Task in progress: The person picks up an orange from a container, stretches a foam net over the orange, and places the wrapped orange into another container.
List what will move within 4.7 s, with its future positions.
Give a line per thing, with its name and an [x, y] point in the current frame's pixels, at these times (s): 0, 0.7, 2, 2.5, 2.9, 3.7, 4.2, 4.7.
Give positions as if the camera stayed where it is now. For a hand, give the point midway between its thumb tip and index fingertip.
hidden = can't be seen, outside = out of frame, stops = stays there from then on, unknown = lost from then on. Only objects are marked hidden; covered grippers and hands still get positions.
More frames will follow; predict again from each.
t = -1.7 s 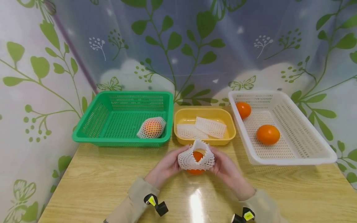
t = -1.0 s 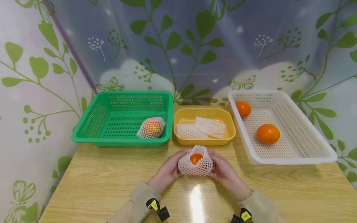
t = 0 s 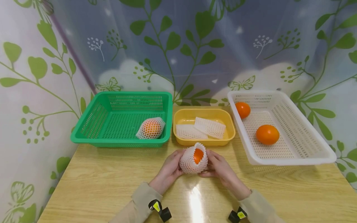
orange: [194, 160] [196, 156] [192, 152] [193, 151] [200, 147] [199, 145] [179, 131] [135, 110]
white foam net: [194, 160] [196, 156] [195, 153] [194, 151] [200, 148] [199, 145] [180, 132] [135, 109]
left hand: [187, 149] [190, 140] [189, 138] [188, 137] [191, 135] [196, 136] [178, 123] [136, 105]
right hand: [202, 150] [204, 145] [205, 145] [203, 143] [201, 146] [201, 144] [209, 142] [242, 131]

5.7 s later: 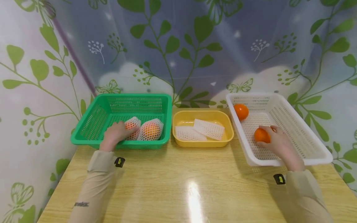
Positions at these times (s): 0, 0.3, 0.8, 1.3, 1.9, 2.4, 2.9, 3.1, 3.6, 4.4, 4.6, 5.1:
orange: [264, 137] [264, 137] [264, 138] [264, 132] [242, 129] [222, 135] [212, 139] [207, 141] [200, 154] [197, 163] [196, 165] [196, 167]
left hand: [133, 125] [132, 121] [134, 115] [161, 108] [207, 122] [220, 136] [212, 136] [208, 139] [201, 152] [197, 161] stops
right hand: [254, 133] [256, 134] [257, 135] [258, 127] [239, 126] [223, 129] [211, 134] [208, 137] [202, 149] [198, 160] [198, 161] [200, 156]

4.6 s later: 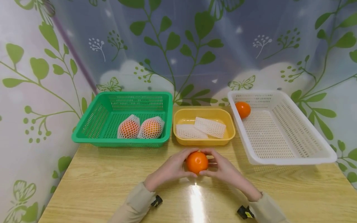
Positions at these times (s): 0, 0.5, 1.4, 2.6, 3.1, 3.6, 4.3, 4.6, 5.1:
white foam net: [210, 127] [210, 127] [207, 126] [203, 117] [210, 117] [207, 125] [201, 134] [202, 139] [200, 144]
right hand: [199, 160] [201, 154] [205, 128] [208, 117] [214, 120] [212, 127] [209, 134] [204, 136] [201, 138]

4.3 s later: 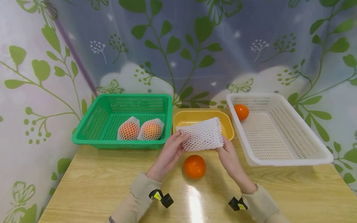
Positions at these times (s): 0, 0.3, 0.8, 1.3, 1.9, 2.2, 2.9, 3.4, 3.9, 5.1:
orange: [195, 167] [195, 167] [195, 167] [195, 167] [195, 167] [195, 167] [194, 168] [194, 160] [196, 153] [195, 152]
white foam net: [201, 135] [201, 140] [200, 145] [200, 147] [196, 161] [194, 165] [194, 168] [193, 160] [196, 154] [196, 152]
left hand: [189, 133] [197, 134] [200, 137] [197, 138] [190, 149] [188, 151] [183, 153] [184, 148] [188, 139] [189, 136]
right hand: [208, 135] [204, 138] [201, 139] [207, 141] [205, 151] [203, 154] [203, 157] [202, 150] [202, 142] [206, 142]

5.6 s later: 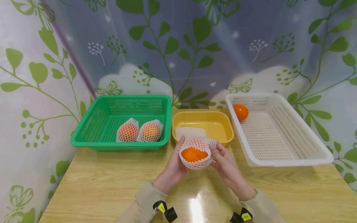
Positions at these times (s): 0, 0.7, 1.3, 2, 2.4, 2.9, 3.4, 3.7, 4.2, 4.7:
orange: [195, 154] [196, 149] [206, 144] [198, 147] [189, 144] [127, 117] [103, 117] [108, 127] [108, 134] [107, 133]
white foam net: [196, 154] [196, 149] [206, 146] [198, 150] [189, 147] [129, 119] [104, 118] [109, 127] [109, 132] [109, 131]
left hand: [190, 137] [189, 136] [189, 135] [199, 140] [190, 135] [129, 110] [107, 112] [111, 121] [111, 127] [112, 123]
right hand: [207, 142] [197, 146] [204, 142] [200, 143] [198, 142] [223, 123] [244, 93] [241, 97] [234, 110] [236, 115]

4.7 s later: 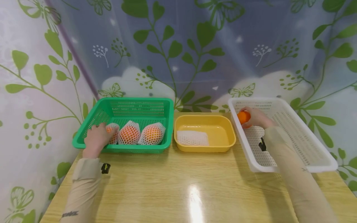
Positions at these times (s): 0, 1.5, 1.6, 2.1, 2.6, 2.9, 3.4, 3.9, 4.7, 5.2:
orange: [244, 118] [243, 113] [239, 117] [220, 132] [211, 134] [206, 143] [201, 162] [198, 169] stops
left hand: [114, 125] [187, 117] [194, 121] [216, 133] [209, 132] [206, 140] [200, 158] [198, 166] stops
right hand: [238, 118] [240, 108] [236, 113] [217, 127] [212, 129] [210, 139] [202, 158] [199, 165] [202, 149] [199, 131]

